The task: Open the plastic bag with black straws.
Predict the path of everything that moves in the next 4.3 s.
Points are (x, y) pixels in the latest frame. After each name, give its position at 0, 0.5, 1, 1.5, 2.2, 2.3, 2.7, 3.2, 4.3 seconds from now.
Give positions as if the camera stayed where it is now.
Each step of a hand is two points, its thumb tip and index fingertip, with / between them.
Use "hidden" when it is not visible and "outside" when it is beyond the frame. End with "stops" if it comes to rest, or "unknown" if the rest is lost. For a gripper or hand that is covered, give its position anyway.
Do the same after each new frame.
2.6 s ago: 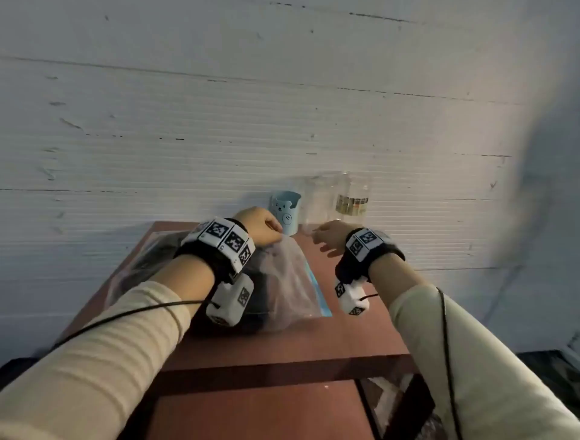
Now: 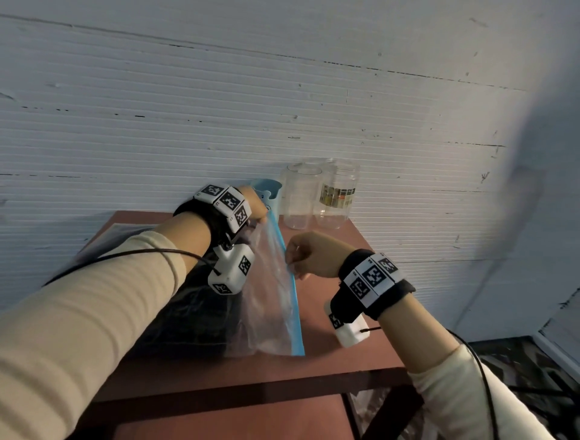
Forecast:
clear zip bag of black straws: (195, 292) (175, 296) (175, 292) (171, 289) (176, 290) (175, 291) (179, 293) (182, 282) (199, 244)
left hand: (262, 221)/(260, 219) (289, 244)/(291, 241) (281, 240)/(281, 236) (275, 233)/(274, 230) (267, 235)/(268, 230) (268, 234)/(268, 229) (252, 227)/(268, 228) (216, 225)/(232, 216) (152, 171)/(159, 161)
right hand: (294, 265)/(290, 264) (296, 256)/(293, 250) (291, 302)/(289, 296) (290, 322)/(285, 316) (282, 267)/(278, 257) (281, 268)/(279, 256) (272, 264)/(258, 251) (253, 265)/(243, 237) (261, 197)/(236, 171)

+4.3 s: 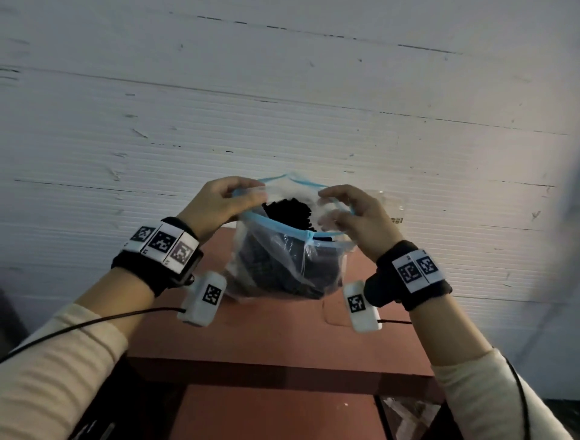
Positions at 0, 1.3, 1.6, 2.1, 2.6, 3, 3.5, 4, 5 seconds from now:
clear zip bag of black straws: (288, 249) (278, 260) (276, 252) (266, 246) (261, 233) (263, 243) (266, 249) (268, 250) (265, 245)
left hand: (265, 194)/(268, 187) (233, 209)/(252, 214) (233, 208)/(251, 201) (223, 213)/(234, 206) (239, 206)/(239, 185) (247, 200)/(238, 193) (258, 227)/(252, 198) (263, 231)/(266, 197) (248, 254)/(234, 240)
right hand: (336, 218)/(320, 197) (311, 212)/(302, 215) (317, 239)/(304, 222) (311, 232)/(324, 224) (301, 220)/(303, 211) (295, 226)/(302, 220) (309, 220)/(286, 202) (306, 219)/(303, 210) (298, 243)/(285, 238)

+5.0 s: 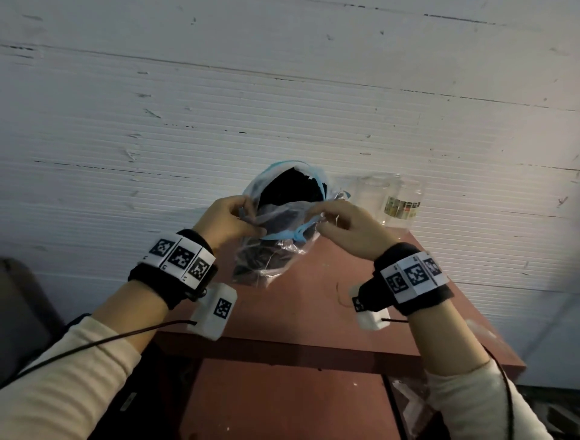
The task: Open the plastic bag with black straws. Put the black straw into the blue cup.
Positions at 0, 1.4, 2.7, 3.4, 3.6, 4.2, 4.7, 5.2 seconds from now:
clear zip bag of black straws: (281, 225) (288, 225) (288, 222) (283, 229) (283, 235) (284, 251) (279, 255) (274, 254)
left hand: (264, 235)/(249, 220) (281, 223)/(269, 209) (253, 212)/(250, 196) (262, 188)/(258, 185) (266, 194)/(263, 191) (272, 219)/(269, 203) (252, 202)/(258, 214) (239, 211)/(258, 208)
right hand: (314, 224)/(301, 219) (335, 192)/(337, 191) (327, 206)/(326, 203) (316, 216)/(313, 213) (314, 215)/(319, 213) (312, 213)/(299, 202) (294, 201)/(296, 213) (303, 212)/(311, 217)

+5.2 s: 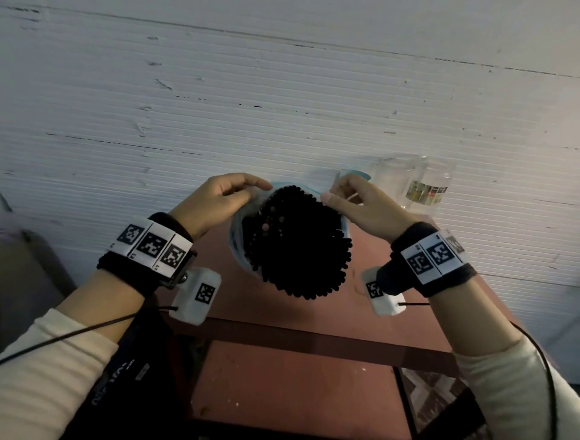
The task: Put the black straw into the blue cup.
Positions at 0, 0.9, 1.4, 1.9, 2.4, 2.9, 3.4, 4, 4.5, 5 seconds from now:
clear zip bag of black straws: (290, 238) (286, 223) (286, 221) (292, 216) (298, 220) (301, 224) (291, 202) (279, 212) stops
left hand: (254, 190)/(274, 188) (243, 182)/(261, 173) (244, 201)/(255, 179) (264, 207)/(271, 171) (274, 210)/(267, 170) (282, 213)/(281, 178) (287, 168)/(287, 146) (297, 195)/(298, 182) stops
right hand: (323, 193)/(330, 199) (328, 193)/(332, 188) (325, 206)/(322, 185) (309, 223)/(324, 187) (313, 168)/(339, 119) (302, 177)/(292, 150) (325, 185)/(329, 147) (349, 188)/(373, 185) (340, 177)/(366, 181) (342, 177)/(366, 171)

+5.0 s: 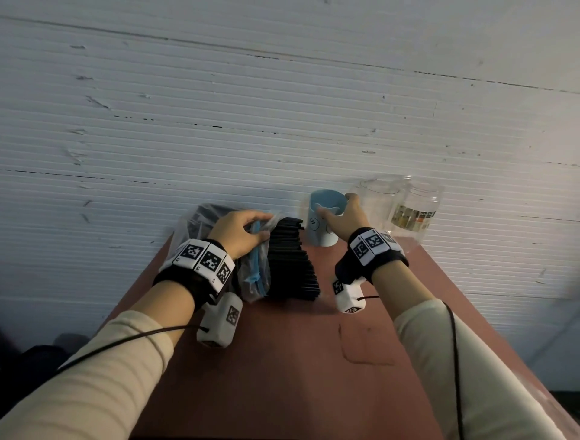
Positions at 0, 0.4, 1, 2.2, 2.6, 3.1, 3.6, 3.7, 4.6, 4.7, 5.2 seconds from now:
clear zip bag of black straws: (245, 254) (243, 258) (238, 269) (238, 268) (237, 268) (219, 262) stops
blue bear cup: (325, 218) (375, 264) (456, 338) stops
bunch of black straws: hidden hidden hidden (307, 257) (301, 259) (343, 262) (450, 233) (443, 246) (394, 286) (394, 286) (418, 284)
left hand: (270, 233)/(271, 214) (265, 247)/(266, 225) (255, 252)/(258, 226) (252, 248)/(257, 221) (253, 251)/(257, 224) (345, 293)/(348, 241) (474, 242)/(448, 247) (476, 248)/(457, 250) (436, 301)/(407, 302) (427, 295)/(407, 309) (448, 317)/(423, 314)
right hand: (319, 206)/(346, 197) (363, 242)/(390, 231) (341, 240)/(353, 215) (302, 252)/(306, 241) (324, 251)/(316, 251) (374, 253)/(364, 252) (501, 177)/(519, 127) (482, 182)/(477, 139) (393, 243)/(390, 217) (389, 247)/(393, 207) (398, 272)/(402, 267)

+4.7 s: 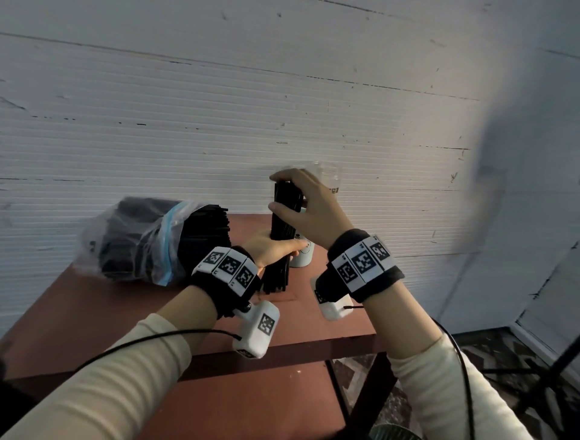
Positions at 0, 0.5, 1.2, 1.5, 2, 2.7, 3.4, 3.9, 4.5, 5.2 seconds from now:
clear zip bag of black straws: (152, 241) (152, 241) (152, 241) (152, 241) (152, 241) (152, 241) (167, 246) (164, 244) (162, 244) (134, 233)
blue bear cup: (304, 249) (304, 249) (302, 235) (301, 237) stops
bunch of black straws: (284, 234) (297, 228) (322, 180) (306, 201) (301, 201) stops
bunch of black straws: hidden hidden hidden hidden hidden hidden hidden (214, 234) (219, 234) (237, 229)
left hand: (312, 240)/(302, 254) (319, 249)/(306, 252) (311, 239)/(298, 222) (316, 240)/(296, 216) (312, 241)/(301, 221) (289, 230)/(281, 203) (185, 234)/(184, 210) (179, 235)/(180, 212) (179, 235)/(181, 211) (243, 248)/(239, 209)
right hand: (271, 202)/(272, 174) (279, 220)/(284, 217) (312, 165)/(326, 170) (289, 199)/(303, 206) (292, 191)/(317, 188) (302, 188)/(302, 187) (194, 243)/(192, 229) (210, 242)/(203, 229) (223, 241)/(220, 228) (246, 233)/(236, 221)

